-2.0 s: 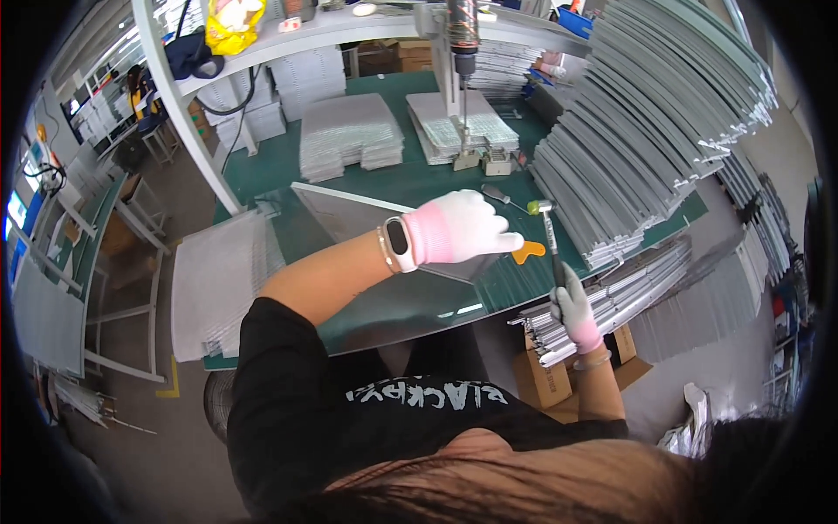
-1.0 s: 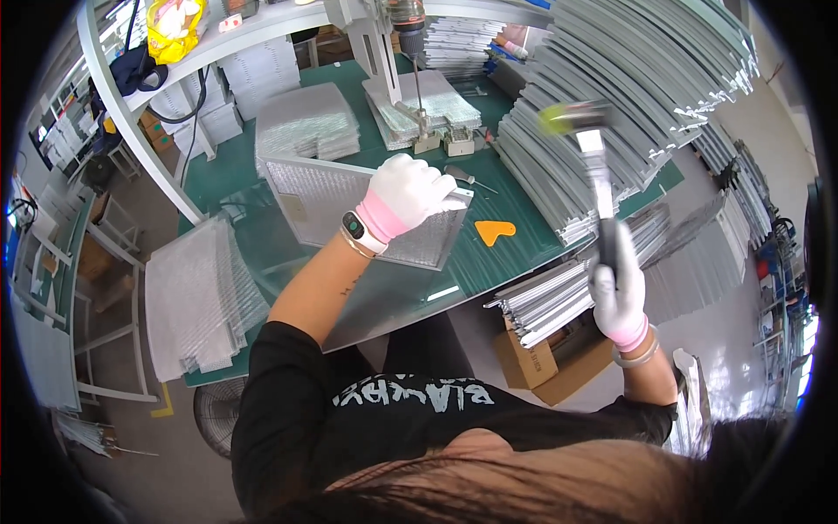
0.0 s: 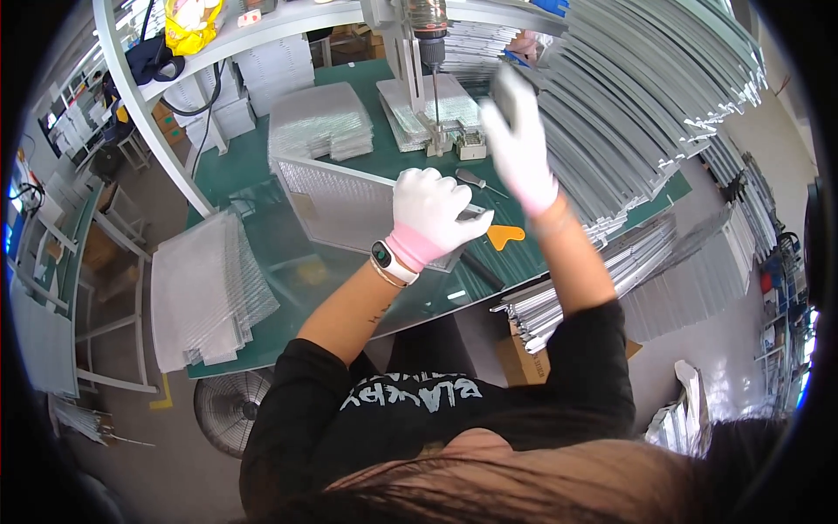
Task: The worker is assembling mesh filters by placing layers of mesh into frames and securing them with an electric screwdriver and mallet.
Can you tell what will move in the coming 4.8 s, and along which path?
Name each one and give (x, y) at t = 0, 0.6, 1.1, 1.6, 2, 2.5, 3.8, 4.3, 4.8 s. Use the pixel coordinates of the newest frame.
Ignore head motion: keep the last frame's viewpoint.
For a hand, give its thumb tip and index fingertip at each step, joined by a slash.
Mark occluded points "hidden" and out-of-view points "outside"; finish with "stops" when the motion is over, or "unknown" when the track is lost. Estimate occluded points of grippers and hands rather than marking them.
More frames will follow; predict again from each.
framed mesh filter: (376, 214) (376, 209) (374, 205) (375, 205) (377, 203) (369, 200) (364, 205) (373, 253) (390, 324)
orange electric screwdriver with gray screw feeder: (420, 31) (549, 51) (547, 49) (492, 46) (482, 53) (455, 82) (518, 94) (455, 63) (413, 115)
left hand: (477, 213)/(451, 210) (489, 194)/(471, 199) (488, 199)/(471, 202) (482, 198)/(472, 191) (481, 198)/(474, 191) (481, 202)/(471, 199) (469, 219)/(452, 216) (414, 322)/(401, 319) (335, 284)/(326, 227)
right hand: (474, 115)/(486, 77) outside outside outside outside (490, 30)/(437, 22) (516, 48)/(467, 47) outside (453, 34)/(434, 39)

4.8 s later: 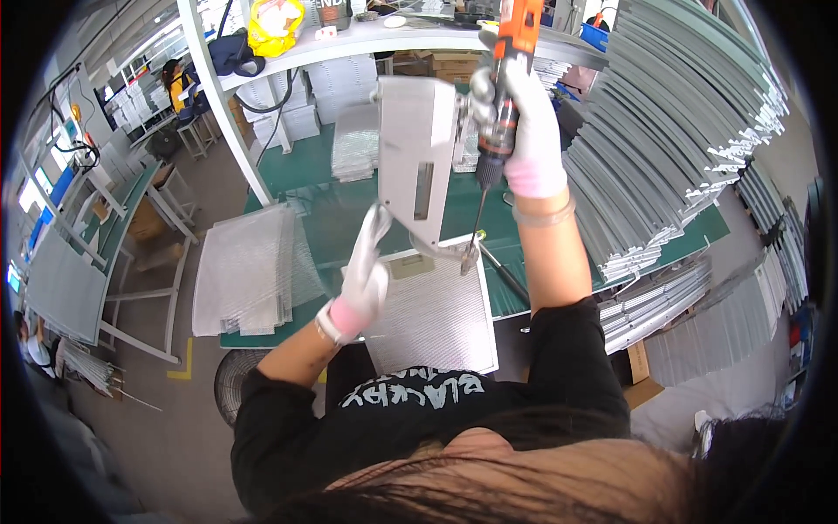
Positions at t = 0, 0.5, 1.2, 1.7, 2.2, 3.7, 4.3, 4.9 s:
framed mesh filter: (429, 312) (454, 316) (454, 318) (475, 350) (478, 360) (434, 279) (427, 265) (437, 272)
orange electric screwdriver with gray screw feeder: (474, 128) (493, 165) (523, 150) (517, 178) (508, 208) (526, 99) (544, 81) (441, 95)
left hand: (388, 268)/(387, 219) (411, 198)/(431, 177) (453, 217)/(467, 212) (470, 326)/(456, 317) (468, 338)/(472, 321) (433, 216)/(417, 215) (417, 192)/(403, 194) (456, 207)/(439, 203)
right hand: (508, 69)/(494, 71) (519, 140)/(514, 114) (580, 101)/(559, 98) (561, 119)/(538, 112) (557, 159)/(533, 124) (528, 57)/(543, 10) (543, 55)/outside (498, 205)/(479, 169)

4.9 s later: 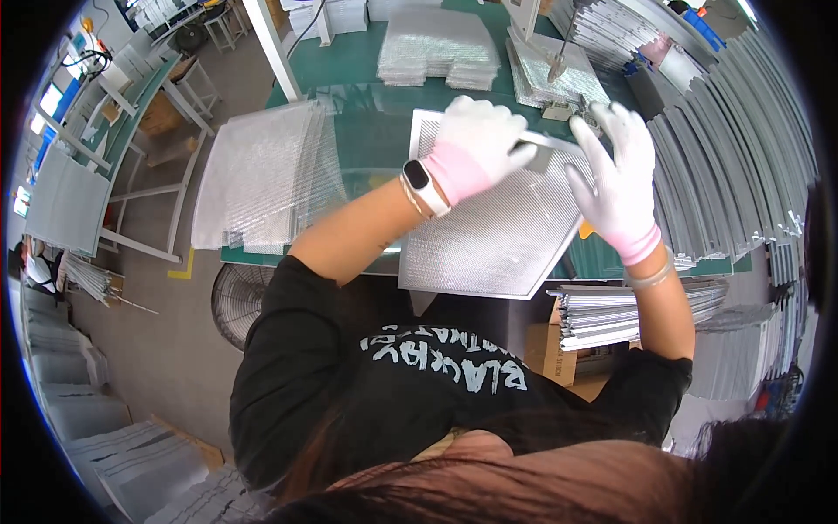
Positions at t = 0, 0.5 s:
framed mesh filter: (487, 216) (503, 247)
left hand: (529, 150)/(508, 138) (548, 222)/(546, 186)
right hand: (584, 165)/(580, 119) (581, 226)/(582, 183)

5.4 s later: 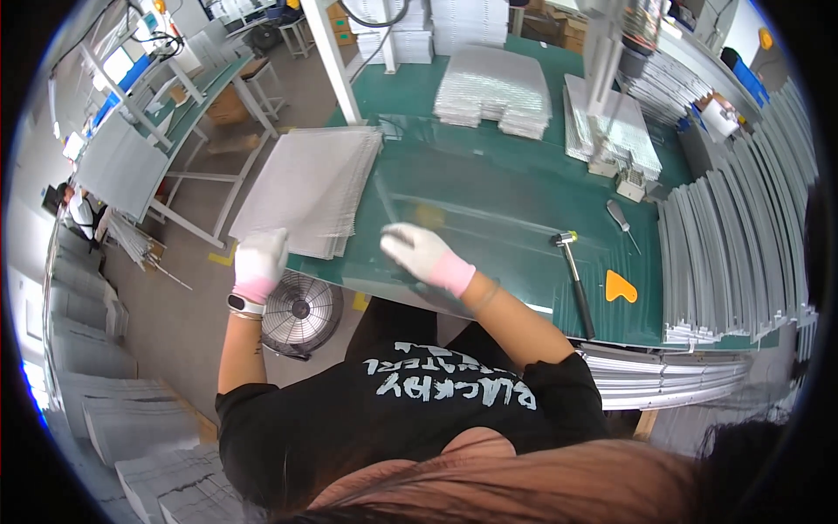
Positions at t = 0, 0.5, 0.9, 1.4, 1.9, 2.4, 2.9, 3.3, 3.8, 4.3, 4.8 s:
coarse notched mesh sheet: (308, 187) (303, 163) (468, 133) (513, 231) (498, 219) (475, 228) (478, 225) (475, 227) (478, 230) (474, 236) (475, 239)
fine notched mesh sheet: hidden (281, 199) (307, 199) (429, 209) (473, 226) (472, 230) (475, 227) (473, 229) (475, 232) (473, 237) (473, 240)
left hand: (283, 242)/(284, 236) (301, 254)/(297, 253) (337, 259)/(333, 251) (464, 269)/(458, 237) (434, 252)/(426, 220) (428, 257)/(408, 223) (430, 255)/(410, 221) (428, 256)/(408, 222) (427, 256)/(409, 219) (424, 250)/(407, 210) (421, 258)/(412, 221)
right hand: (384, 245)/(382, 240) (352, 168)/(352, 148) (535, 209)/(540, 174) (567, 282)/(571, 251) (545, 280)/(549, 256) (522, 274)/(544, 247) (523, 275)/(531, 258) (524, 274)/(531, 258) (522, 282)/(529, 265) (528, 278)/(535, 262) (517, 292)/(525, 277)

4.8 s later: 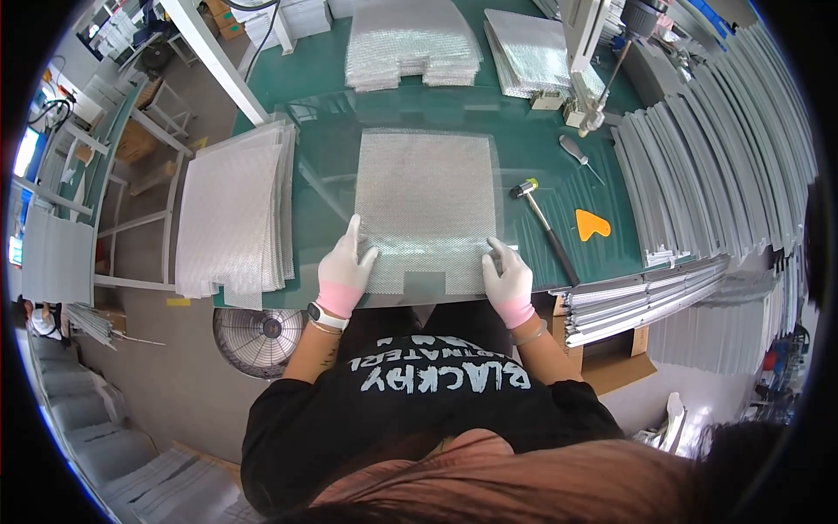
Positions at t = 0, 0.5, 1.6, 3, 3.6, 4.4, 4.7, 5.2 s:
coarse notched mesh sheet: (427, 212) (427, 212) (430, 190) hidden hidden hidden hidden hidden
fine notched mesh sheet: (426, 215) (425, 214) (428, 193) hidden hidden hidden hidden hidden
shiny notched mesh sheet: (537, 54) (537, 54) (537, 52) (428, 183) (426, 189) (431, 207) (425, 213) (426, 227)
small gray plastic latch: hidden hidden hidden hidden hidden (546, 105) (474, 277) (447, 313)
left hand: (376, 250)/(354, 214) (375, 253)/(359, 223) (383, 237)/(375, 204) (397, 229)/(367, 190) (395, 232)/(368, 194) (400, 306)/(406, 300) (403, 287)/(412, 284) (405, 299)/(415, 301)
right hand: (488, 257)/(492, 239) (483, 262)/(488, 245) (523, 88)/(533, 80) (488, 236)/(510, 192) (483, 237)/(497, 201) (542, 116)/(543, 112) (476, 274)/(472, 262) (453, 313)/(444, 305)

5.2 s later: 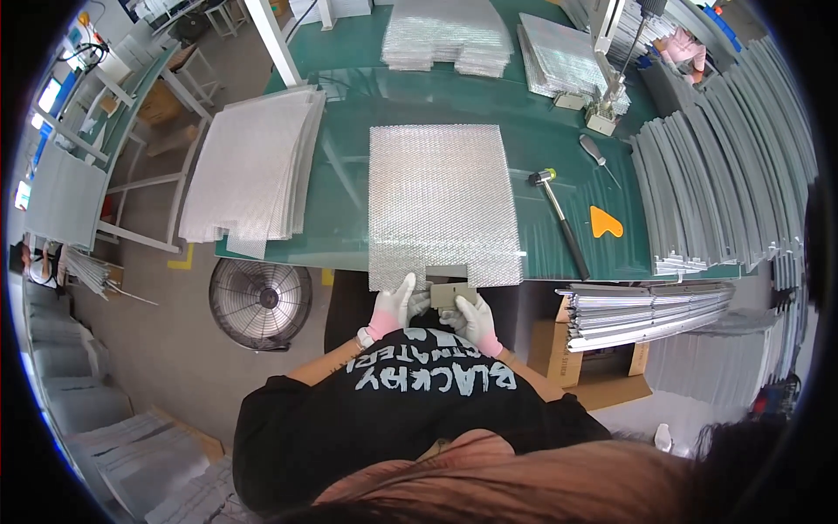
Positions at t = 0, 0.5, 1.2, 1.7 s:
left hand: (411, 275)/(421, 280) (429, 286)/(437, 298) (433, 293)/(435, 302) (426, 293)/(434, 292)
right hand: (457, 296)/(449, 289) (451, 292)/(447, 293) (472, 283)/(460, 287) (466, 285)/(459, 289)

